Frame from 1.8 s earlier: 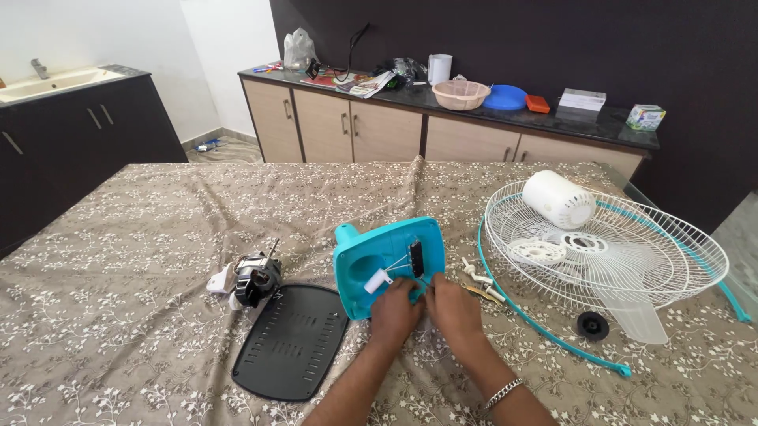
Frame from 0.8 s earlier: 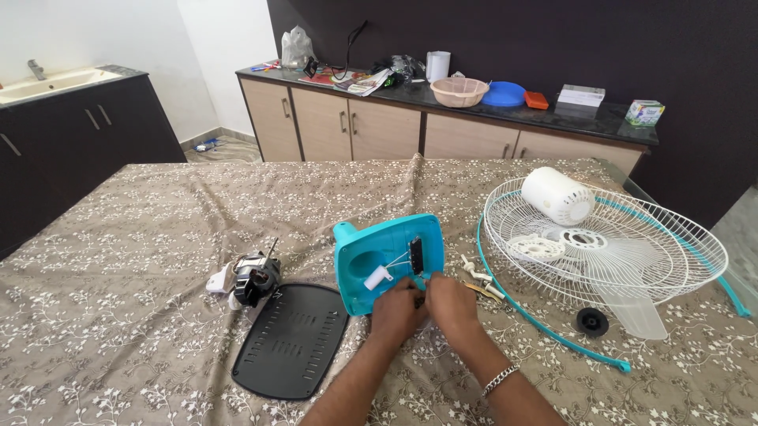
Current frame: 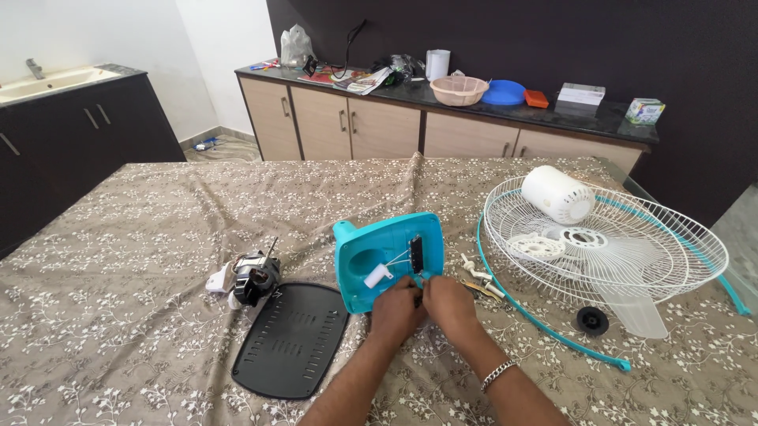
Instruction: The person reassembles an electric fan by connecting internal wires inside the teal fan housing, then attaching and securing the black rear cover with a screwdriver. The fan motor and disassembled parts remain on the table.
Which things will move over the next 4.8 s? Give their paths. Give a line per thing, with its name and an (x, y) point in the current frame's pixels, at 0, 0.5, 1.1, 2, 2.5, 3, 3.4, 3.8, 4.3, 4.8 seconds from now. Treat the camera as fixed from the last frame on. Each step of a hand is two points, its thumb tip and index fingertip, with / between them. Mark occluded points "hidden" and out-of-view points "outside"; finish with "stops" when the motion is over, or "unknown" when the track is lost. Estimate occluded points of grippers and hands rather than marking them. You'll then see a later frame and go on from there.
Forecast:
small black square component: hidden hidden hidden (453, 290) (458, 287) (455, 292) (455, 290) (462, 289) (471, 288) (471, 288)
left hand: (427, 301)/(422, 298) (426, 300)/(420, 298) (425, 302)/(421, 296) (429, 304)/(424, 302) (415, 315)/(425, 306) (335, 303)/(336, 293) (338, 318)/(333, 312) (347, 306)/(345, 306) (411, 304)/(407, 298) (411, 300)/(401, 281)
right hand: (424, 280)/(433, 293) (427, 284)/(434, 281) (427, 279)/(437, 282) (465, 267)/(462, 270) (452, 290)/(451, 281) (454, 296)/(453, 286) (450, 294)/(454, 285) (464, 278)/(470, 276) (422, 305)/(418, 287) (424, 300)/(418, 287)

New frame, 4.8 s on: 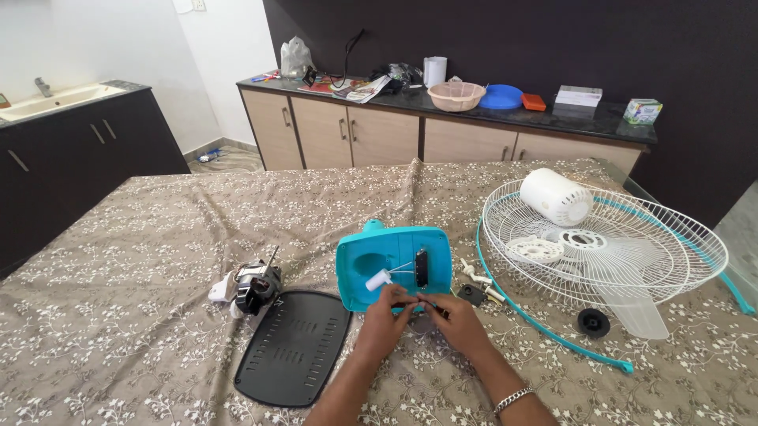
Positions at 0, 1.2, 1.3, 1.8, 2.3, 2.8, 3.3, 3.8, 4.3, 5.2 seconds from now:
left hand: (412, 307)/(401, 289) (412, 309)/(397, 291) (413, 309)/(397, 292) (413, 310)/(398, 293) (414, 311)/(401, 290) (412, 309)/(400, 290) (388, 295)/(377, 273) (384, 283)/(380, 254) (394, 284)/(383, 271) (384, 288)/(381, 276)
right hand: (424, 308)/(419, 295) (425, 313)/(422, 303) (424, 314)/(423, 304) (424, 315)/(424, 306) (425, 315)/(426, 305) (426, 315)/(430, 303) (434, 305)/(439, 296) (433, 304)/(440, 298) (431, 306)/(436, 300) (425, 319)/(418, 310)

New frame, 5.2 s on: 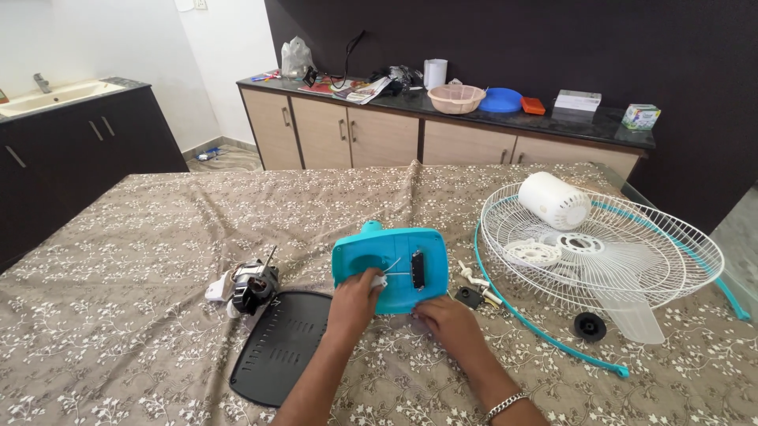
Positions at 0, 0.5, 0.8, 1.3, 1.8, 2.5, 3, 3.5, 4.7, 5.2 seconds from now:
left hand: (382, 288)/(379, 275) (381, 285)/(385, 273) (389, 286)/(391, 275) stops
right hand: (423, 319)/(416, 310) (431, 314)/(427, 310) (434, 315)/(430, 310) (433, 312)/(427, 302) (407, 304)/(406, 298) (400, 292)/(397, 291) (396, 289)/(401, 288) (397, 289)/(400, 291) (395, 300)/(400, 289) (397, 297)/(403, 285)

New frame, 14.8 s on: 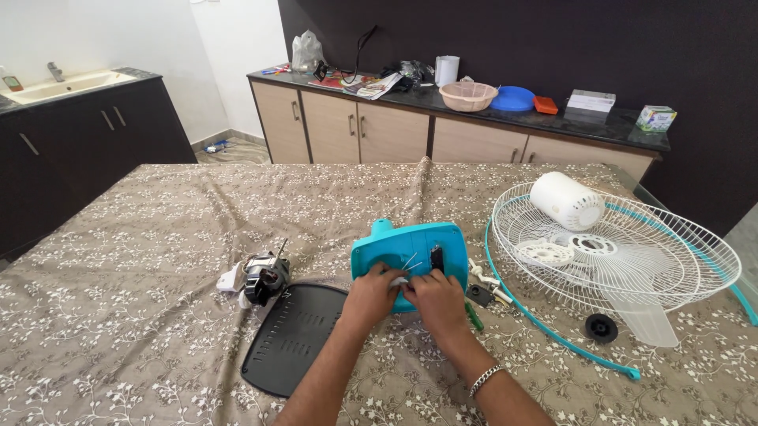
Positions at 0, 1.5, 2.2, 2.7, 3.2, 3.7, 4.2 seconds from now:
green-handled screwdriver: (473, 315) (473, 315) (449, 307) (433, 302) (429, 307) stops
right hand: (404, 292)/(415, 289) (468, 279)/(477, 280) (484, 268)/(488, 265) (422, 304)/(429, 293) (418, 308)/(428, 301) (417, 312)/(422, 303) (417, 307)/(419, 297)

